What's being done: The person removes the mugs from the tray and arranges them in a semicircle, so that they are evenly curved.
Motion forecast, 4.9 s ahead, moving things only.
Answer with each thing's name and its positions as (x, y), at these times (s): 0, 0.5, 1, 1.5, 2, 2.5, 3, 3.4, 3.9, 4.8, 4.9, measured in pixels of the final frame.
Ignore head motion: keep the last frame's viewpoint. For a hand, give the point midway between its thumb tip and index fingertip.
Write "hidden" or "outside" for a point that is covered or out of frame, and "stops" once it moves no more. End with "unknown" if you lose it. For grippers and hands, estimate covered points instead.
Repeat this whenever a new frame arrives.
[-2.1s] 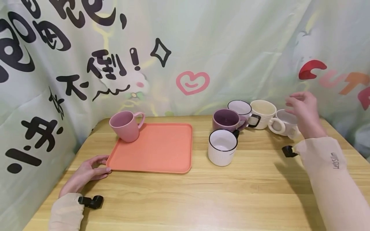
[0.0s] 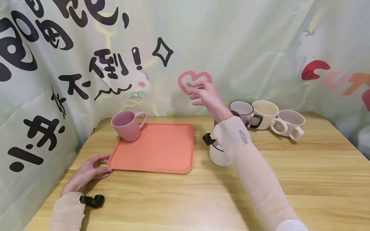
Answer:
pink mug: (127, 126) (127, 126) (127, 126) (127, 126) (127, 126) (127, 126) (127, 126) (126, 127) (135, 129) (148, 125) (149, 125)
right hand: (193, 88) (178, 97) (166, 106) (159, 112) (152, 110) (146, 113) (144, 115) (144, 119) (145, 128) (163, 124) (165, 124)

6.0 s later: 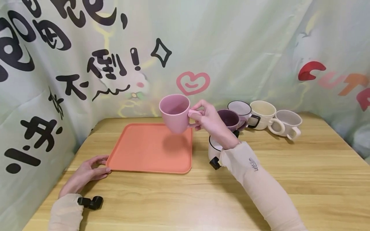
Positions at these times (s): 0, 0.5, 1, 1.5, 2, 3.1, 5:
pink mug: (175, 114) (191, 109) (209, 106) (225, 107) (243, 107) (284, 113) (325, 131)
right hand: (193, 113) (210, 109) (229, 107) (246, 107) (265, 109) (310, 118) (349, 137)

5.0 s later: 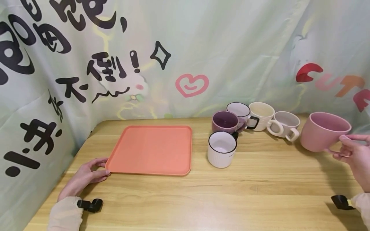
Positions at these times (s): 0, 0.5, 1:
right hand: (347, 137) (335, 144) unknown

